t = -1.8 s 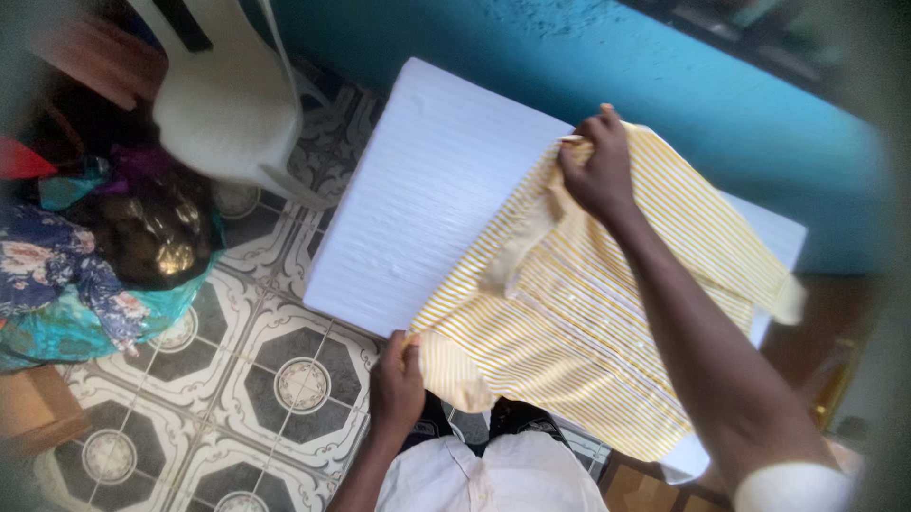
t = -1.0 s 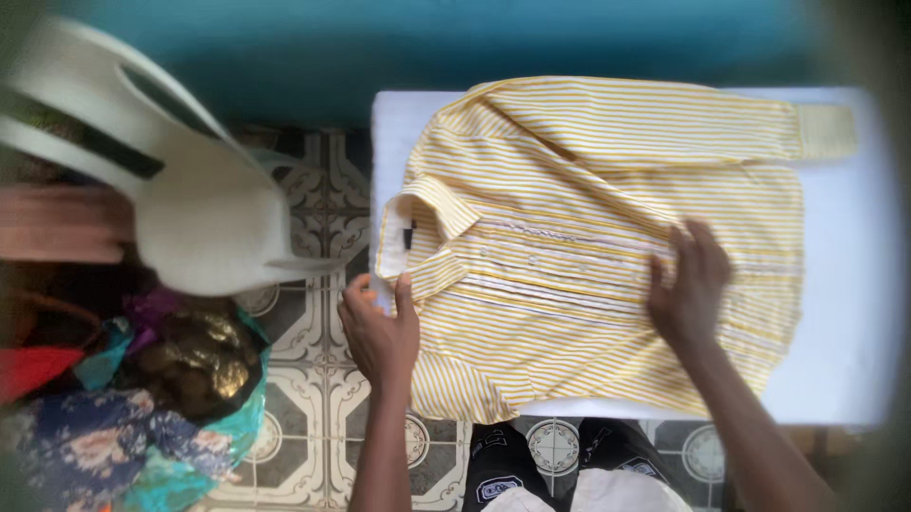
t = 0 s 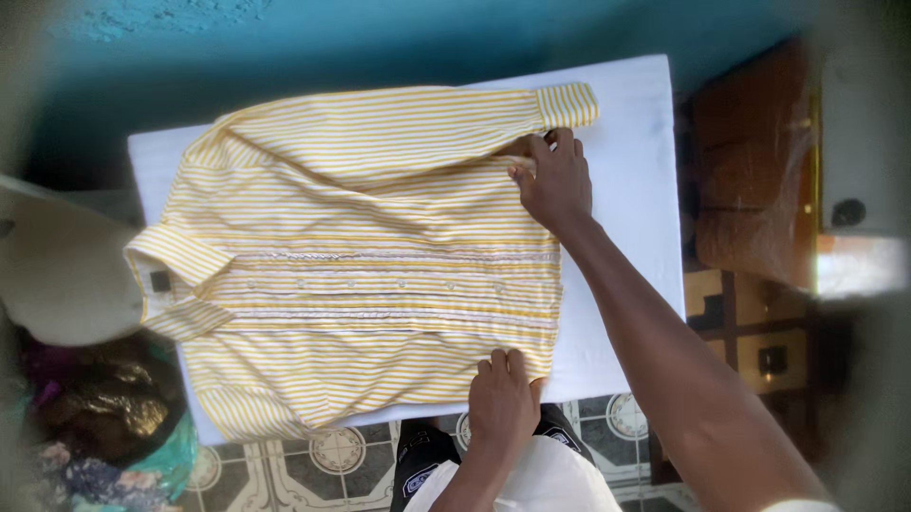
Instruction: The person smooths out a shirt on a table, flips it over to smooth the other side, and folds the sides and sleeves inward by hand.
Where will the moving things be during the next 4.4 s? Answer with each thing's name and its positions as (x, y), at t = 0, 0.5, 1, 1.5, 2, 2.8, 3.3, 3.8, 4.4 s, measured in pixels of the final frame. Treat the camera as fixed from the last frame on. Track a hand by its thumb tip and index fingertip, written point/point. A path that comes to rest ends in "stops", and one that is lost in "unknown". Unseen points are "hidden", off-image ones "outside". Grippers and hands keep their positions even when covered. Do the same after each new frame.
left hand: (540, 382)/(512, 367) (589, 350)/(576, 324) (518, 363)/(522, 370) (253, 372)/(229, 377) (228, 367)/(235, 366) (239, 358)/(247, 356) (240, 357)/(251, 358) (237, 360)/(248, 361) (238, 367)/(244, 374)
right hand: (512, 169)/(526, 145) (557, 117)/(565, 96) (553, 257)/(554, 260) (537, 343)/(551, 336) (527, 339)/(555, 320) (520, 358)/(563, 305) (527, 374)/(546, 316) (525, 355)/(550, 325) (524, 341)/(552, 338)

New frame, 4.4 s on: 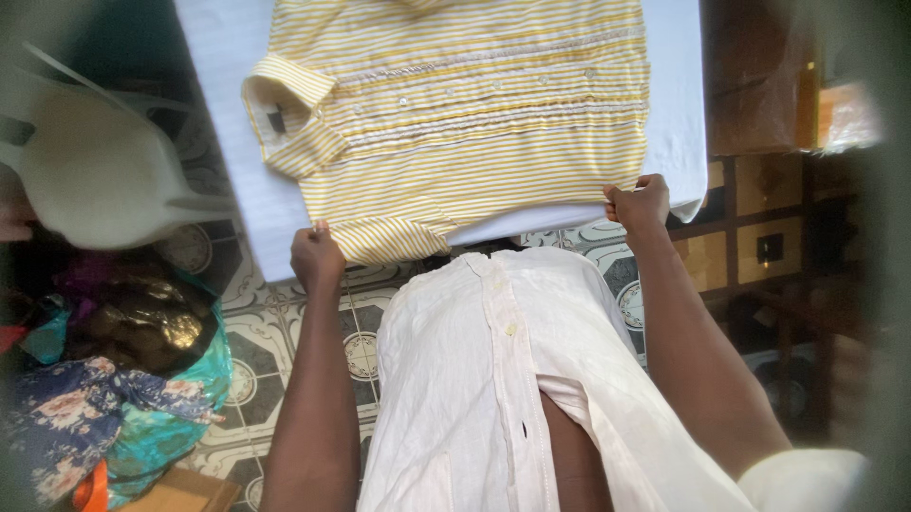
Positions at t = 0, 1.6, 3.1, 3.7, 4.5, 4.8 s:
yellow and white striped shirt: (461, 102) (449, 75) (454, 91) (454, 91) (461, 76) (461, 76)
left hand: (322, 223)/(323, 237) (453, 173)/(444, 134) (345, 215)/(317, 227) (307, 189)/(282, 209) (399, 172)/(394, 160) (464, 172)/(433, 125)
right hand: (603, 182)/(628, 181) (664, 153)/(705, 126) (609, 188)/(613, 189) (599, 197)/(599, 187) (565, 166)/(576, 147) (512, 189)/(539, 128)

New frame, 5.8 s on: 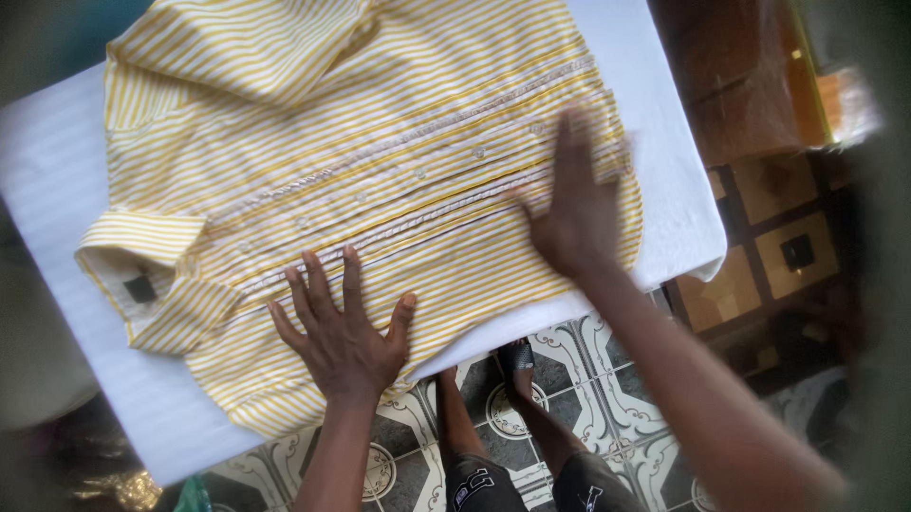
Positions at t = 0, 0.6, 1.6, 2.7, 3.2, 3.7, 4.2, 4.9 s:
left hand: (409, 298)/(344, 250) (411, 299)/(347, 248) (415, 296)/(352, 247) (405, 292)/(337, 247) (402, 289)/(344, 243) (392, 284)/(337, 243) (394, 285)/(335, 244) (260, 284)/(213, 261)
right hand: (504, 196)/(565, 119) (611, 149)/(673, 101) (454, 251)/(477, 163) (495, 232)/(518, 160) (398, 276)/(402, 206) (572, 173)/(626, 113) (399, 256)/(408, 188) (413, 252)/(411, 191)

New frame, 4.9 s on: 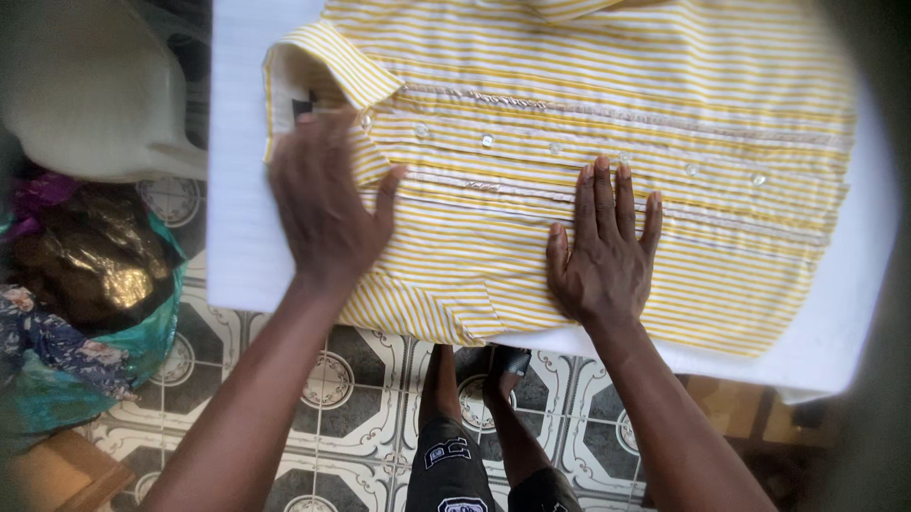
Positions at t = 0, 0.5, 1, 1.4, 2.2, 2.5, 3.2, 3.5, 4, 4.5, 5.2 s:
left hand: (406, 174)/(377, 125) (347, 124)/(325, 132) (415, 177)/(412, 144) (521, 246)/(529, 184) (528, 239)/(539, 182) (524, 239)/(536, 182) (528, 243)/(535, 181) (530, 241)/(537, 182) (526, 239)/(517, 163) (523, 236)/(515, 160) (318, 209)/(314, 232)
right hand: (557, 224)/(591, 165) (550, 223)/(595, 163) (548, 224)/(601, 164) (551, 228)/(580, 167) (552, 221)/(594, 160) (580, 238)/(644, 173) (606, 245)/(679, 178) (759, 244)/(843, 201) (761, 251)/(839, 202) (759, 247)/(842, 200) (446, 312)/(451, 236)

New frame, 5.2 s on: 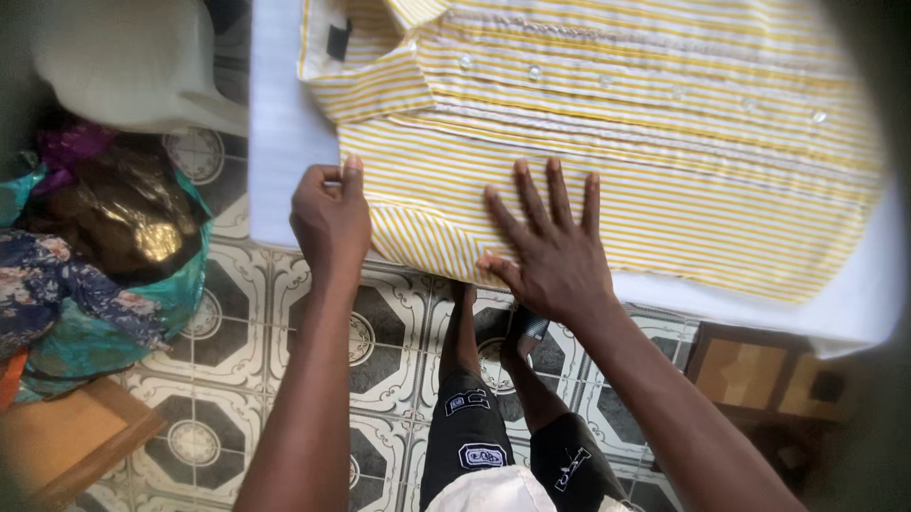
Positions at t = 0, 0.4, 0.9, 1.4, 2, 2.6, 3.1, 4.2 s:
left hand: (355, 158)/(349, 184) (444, 219)/(448, 186) (356, 202)/(297, 147) (389, 201)/(358, 144) (551, 220)/(549, 149) (568, 217)/(561, 151) (576, 223)/(571, 156) (579, 236)/(567, 157)
right hand: (479, 262)/(486, 186) (534, 212)/(585, 146) (530, 210)/(584, 145) (527, 207)/(578, 144) (569, 226)/(618, 167) (801, 282)/(782, 297) (790, 286)/(792, 293) (831, 248)/outside

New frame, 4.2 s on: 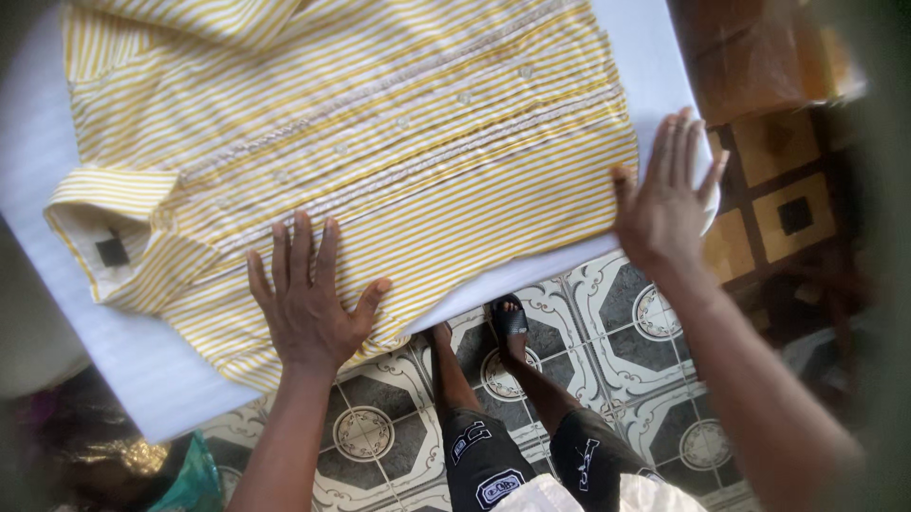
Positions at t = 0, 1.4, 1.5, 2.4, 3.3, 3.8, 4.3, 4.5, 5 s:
yellow and white striped shirt: (356, 149) (356, 149) (356, 149) (367, 135) (360, 163) (399, 196) (385, 182) (389, 184) (396, 187)
left hand: (388, 280)/(329, 223) (384, 283)/(330, 224) (384, 282)/(329, 222) (181, 312)/(149, 338) (87, 217)/(65, 229) (275, 4)/outside outside (130, 82)/(102, 98) (95, 63)/(88, 84)
right hand: (613, 160)/(674, 110) (587, 90)/(630, 29) (636, 68)/(682, 20) (607, 138)/(646, 139) (471, 142)/(513, 90) (427, 137)/(467, 78) (436, 137)/(479, 80) (442, 142)/(485, 85) (445, 145)/(490, 88)

